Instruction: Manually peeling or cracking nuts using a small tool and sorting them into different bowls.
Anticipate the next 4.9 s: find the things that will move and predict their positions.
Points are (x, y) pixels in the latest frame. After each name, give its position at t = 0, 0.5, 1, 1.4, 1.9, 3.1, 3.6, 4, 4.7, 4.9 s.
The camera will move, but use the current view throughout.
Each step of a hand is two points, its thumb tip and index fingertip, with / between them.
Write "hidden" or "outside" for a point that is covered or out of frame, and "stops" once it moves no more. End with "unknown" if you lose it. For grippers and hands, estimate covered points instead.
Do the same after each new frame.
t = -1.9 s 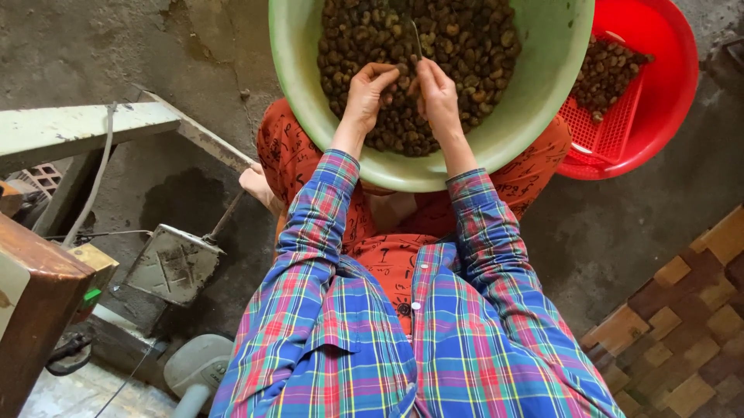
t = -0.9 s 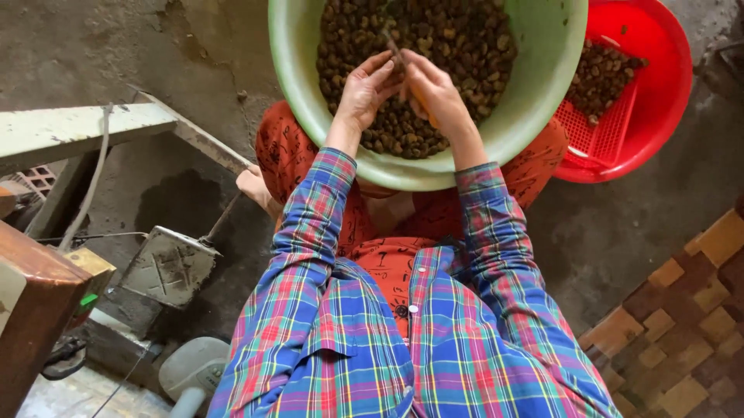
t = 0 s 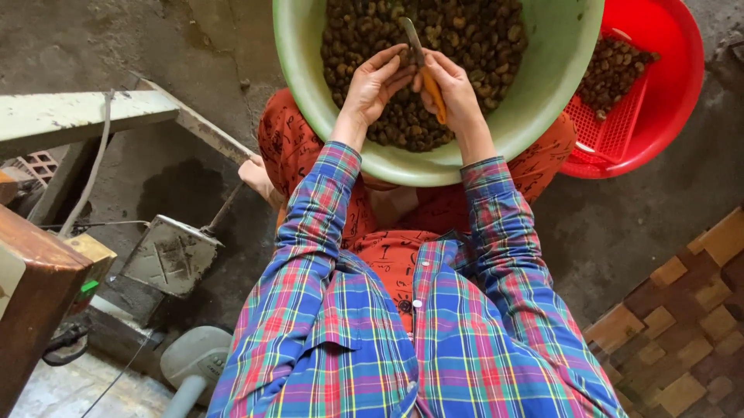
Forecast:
small knife with orange handle: (423, 67) (415, 77) (414, 77) (417, 77) (415, 77) (444, 55) (430, 69) (408, 78) stops
small brown nut: hidden hidden hidden hidden hidden (410, 67) (414, 64) (394, 65) stops
left hand: (396, 60)/(401, 46) (395, 63)/(397, 53) (393, 62)/(395, 47) (392, 62)/(394, 47) (390, 63)/(395, 49) (402, 67)/(406, 72) (403, 70)/(405, 63) (386, 63)/(384, 56) stops
right hand: (432, 57)/(417, 45) (422, 66)/(410, 50) (418, 69)/(406, 58) (423, 65)/(409, 55) (422, 64)/(410, 50) (423, 57)/(422, 55) (439, 52)/(416, 58) (412, 65)/(405, 56) (409, 65)/(403, 46) (409, 66)/(404, 47)

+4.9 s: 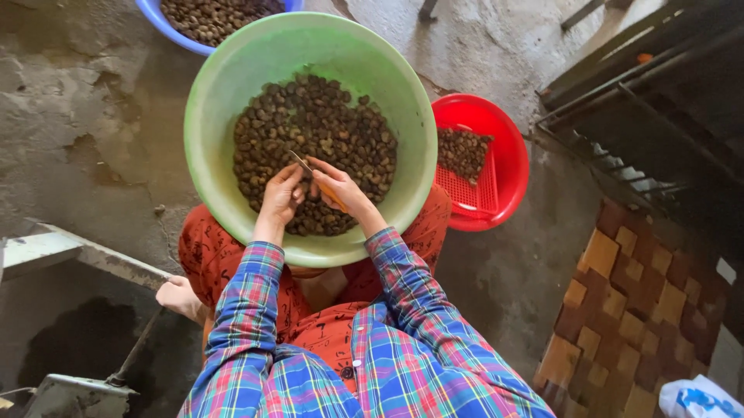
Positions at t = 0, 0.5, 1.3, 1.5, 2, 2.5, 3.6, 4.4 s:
small knife with orange handle: (316, 179) (315, 174) (315, 178) (318, 177) (322, 173) (316, 175) (340, 158) (337, 172)
left hand: (298, 168)/(299, 164) (303, 169)/(302, 169) (301, 169)/(300, 165) (302, 168)/(301, 163) (301, 166)/(302, 158) (298, 166)/(301, 159) (316, 169)/(317, 165) (313, 167)/(312, 164)
right hand: (318, 170)/(311, 157) (315, 171)/(311, 159) (317, 173)/(311, 161) (320, 169)/(313, 159) (325, 163)/(316, 157) (320, 172)/(312, 161) (323, 162)/(324, 156) (334, 158)/(324, 163)

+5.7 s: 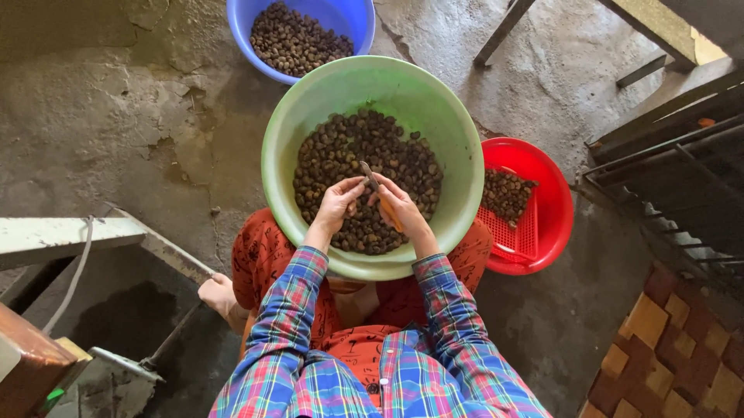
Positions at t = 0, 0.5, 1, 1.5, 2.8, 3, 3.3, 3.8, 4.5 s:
small knife with orange handle: (379, 194) (381, 192) (370, 189) (399, 169) (384, 176) (375, 185) (376, 187) (382, 182) (370, 214)
left hand: (361, 186)/(361, 180) (357, 180)/(359, 176) (363, 186)/(362, 178) (337, 169)/(341, 161) (358, 175)/(361, 169) (361, 175)/(365, 172) (361, 175)/(364, 172) (357, 177)/(365, 175) (471, 174)/(473, 178)
right hand: (383, 187)/(374, 173) (384, 184)/(374, 171) (376, 187)/(373, 173) (404, 159)/(392, 159) (385, 167)/(371, 165) (379, 176)/(369, 167) (380, 176)/(370, 166) (384, 176)/(372, 166) (381, 236)/(382, 230)

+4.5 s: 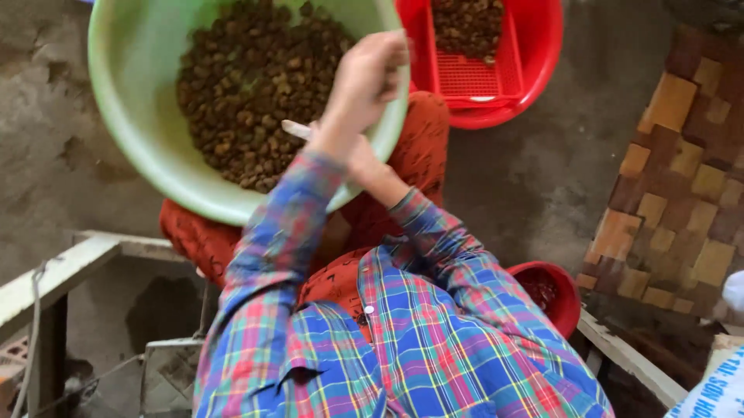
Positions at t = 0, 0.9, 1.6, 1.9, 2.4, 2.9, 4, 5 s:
small knife with orange handle: (309, 135) (315, 56) (291, 85) (293, 92) (289, 103) (289, 101) (330, 61) (294, 104)
left hand: (389, 36)/(399, 38) (299, 120)/(299, 114) (273, 96)/(267, 82) (273, 100)/(268, 85) (267, 100)/(265, 88) (266, 100)/(262, 87) (272, 92)/(283, 91) (275, 97)/(278, 89)
right hand: (333, 154)/(332, 146) (323, 68)/(323, 59) (283, 79)/(274, 72) (287, 88)/(278, 77) (286, 95)/(274, 82) (288, 95)/(278, 82) (322, 76)/(328, 73) (290, 93)/(281, 80)

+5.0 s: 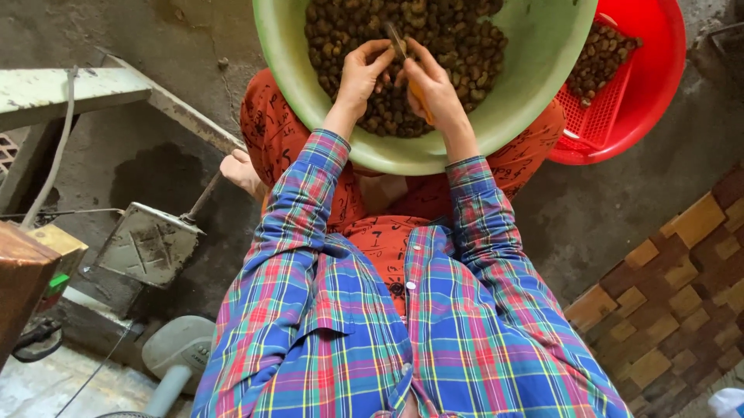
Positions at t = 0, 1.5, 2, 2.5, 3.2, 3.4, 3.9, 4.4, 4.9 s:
left hand: (391, 53)/(395, 46) (385, 50)/(386, 43) (378, 44)/(382, 40) (386, 48)/(387, 41) (384, 45)/(388, 39) (384, 42)/(386, 39) (384, 41)/(391, 35) (389, 46)/(393, 41) (392, 53)/(389, 52)

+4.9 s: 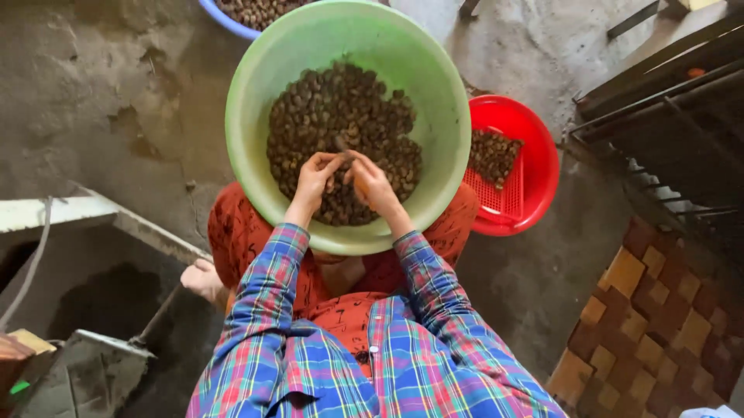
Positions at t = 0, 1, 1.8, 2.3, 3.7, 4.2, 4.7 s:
small knife with orange handle: (351, 166) (377, 140) (359, 151) (352, 166) (353, 161) (350, 164) (357, 160)
left hand: (338, 159)/(336, 159) (324, 147)/(336, 155) (331, 152)/(336, 151) (328, 150)/(334, 153) (333, 161)/(331, 153) (332, 154)/(328, 140) (328, 151)/(331, 140)
right hand: (359, 161)/(351, 152) (367, 142)/(369, 148) (363, 142)/(346, 142) (353, 153)/(345, 139) (355, 157)/(348, 147) stops

